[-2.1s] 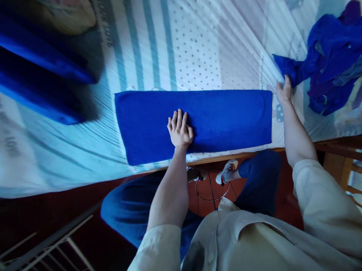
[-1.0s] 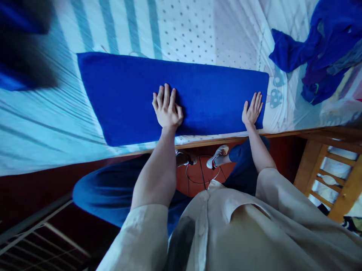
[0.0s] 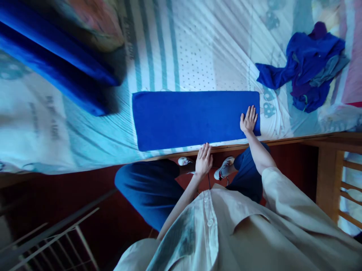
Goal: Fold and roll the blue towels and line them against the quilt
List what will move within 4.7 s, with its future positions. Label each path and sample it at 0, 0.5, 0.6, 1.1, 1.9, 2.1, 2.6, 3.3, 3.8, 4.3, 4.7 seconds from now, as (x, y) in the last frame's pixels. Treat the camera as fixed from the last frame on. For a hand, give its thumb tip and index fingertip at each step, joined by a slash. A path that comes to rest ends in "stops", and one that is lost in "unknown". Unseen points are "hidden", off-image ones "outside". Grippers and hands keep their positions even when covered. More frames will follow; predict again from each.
blue towel: (200, 118) (200, 118) (200, 118) (199, 121) (215, 141) (198, 144) (202, 156) (227, 229) (213, 158) (207, 111) (205, 123)
left hand: (213, 155)/(213, 145) (206, 143)/(207, 143) (206, 142)/(207, 142) (208, 141)/(208, 143) (166, 157)/(171, 156) (81, 158)/(109, 139) unknown
right hand: (244, 113)/(249, 106) (203, 108)/(198, 99) (201, 105)/(196, 94) (201, 95)/(202, 95) (232, 66)/(231, 65) (265, 67)/(257, 60) (320, 110)/(303, 78) (316, 198)/(308, 165) (279, 127)/(280, 109) (247, 120)/(246, 119) (231, 143)/(230, 143)

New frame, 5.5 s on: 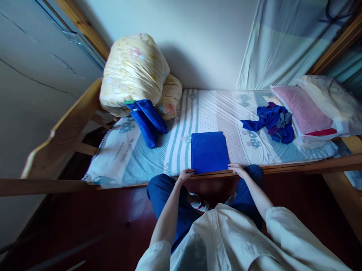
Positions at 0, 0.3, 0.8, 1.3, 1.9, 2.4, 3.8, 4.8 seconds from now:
left hand: (195, 172)/(194, 171) (196, 165)/(194, 165) (194, 151)/(195, 153) (192, 138)/(194, 140) (189, 134)/(192, 136) (189, 132)/(190, 134) (206, 158)/(202, 152) (200, 162)/(195, 156)
right hand: (228, 168)/(227, 165) (227, 163)/(226, 161) (225, 154)/(224, 153) (223, 142)/(223, 141) (220, 135)/(220, 135) (219, 133)/(219, 132) (208, 155)/(210, 147) (220, 154)/(224, 148)

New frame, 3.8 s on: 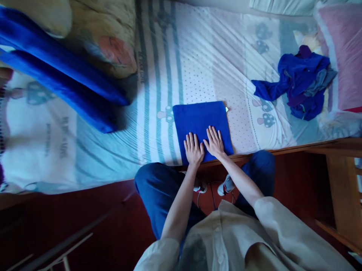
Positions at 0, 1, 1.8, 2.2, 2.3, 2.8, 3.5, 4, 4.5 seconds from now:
left hand: (202, 143)/(195, 134) (194, 148)/(186, 139) (182, 161)/(182, 161) (186, 160)/(185, 162) (186, 160)/(184, 162) (185, 159)/(182, 161) (181, 165)/(179, 163) (185, 158)/(182, 153) (181, 152)/(181, 149)
right hand: (204, 138)/(207, 127) (221, 137)/(227, 127) (238, 154)/(238, 149) (233, 153)/(233, 151) (233, 152)/(232, 150) (232, 149)/(232, 151) (233, 157)/(233, 155) (230, 150)/(230, 146) (229, 142)/(229, 141)

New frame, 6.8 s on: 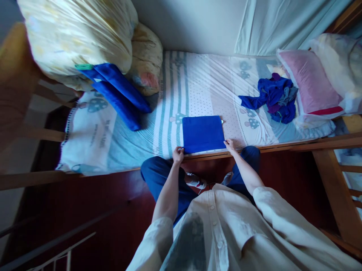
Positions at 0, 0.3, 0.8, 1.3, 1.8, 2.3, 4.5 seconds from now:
left hand: (182, 148)/(183, 148) (183, 148)/(184, 148) (192, 152)/(191, 145) (192, 148)/(195, 144) (192, 154)/(196, 150) (188, 151)/(191, 146) unknown
right hand: (223, 141)/(224, 141) (223, 141)/(223, 142) (221, 146)/(219, 141) (219, 146)/(216, 141) (221, 150)/(216, 147) (221, 147)/(218, 143) (221, 141)/(224, 145)

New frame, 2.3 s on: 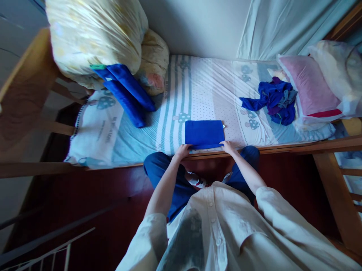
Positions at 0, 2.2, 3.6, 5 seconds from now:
right hand: (221, 146)/(218, 143) (221, 141)/(224, 144) (220, 145)/(217, 140) (221, 138)/(226, 142)

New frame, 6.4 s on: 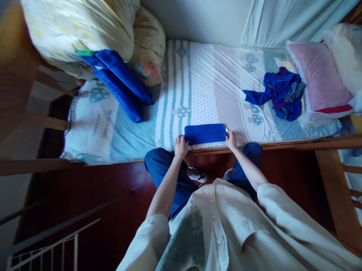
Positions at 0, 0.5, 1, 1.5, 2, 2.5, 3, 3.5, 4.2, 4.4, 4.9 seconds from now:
left hand: (188, 141)/(186, 135) (191, 143)/(192, 135) (190, 142)/(192, 136) (190, 149)/(192, 143) (185, 141)/(185, 137) (186, 136)/(184, 137) (185, 137)/(184, 137) (185, 136)/(184, 137) (191, 136)/(186, 136) (191, 134)/(187, 136) (189, 125)/(186, 124)
right hand: (226, 136)/(224, 132) (222, 140)/(218, 133) (222, 139)/(217, 134) (223, 145)/(219, 141) (223, 138)/(223, 134) (222, 134)/(223, 135) (221, 133)/(223, 134) (221, 133)/(222, 134) (222, 133)/(226, 131) (222, 134)/(226, 130) (210, 125)/(211, 117)

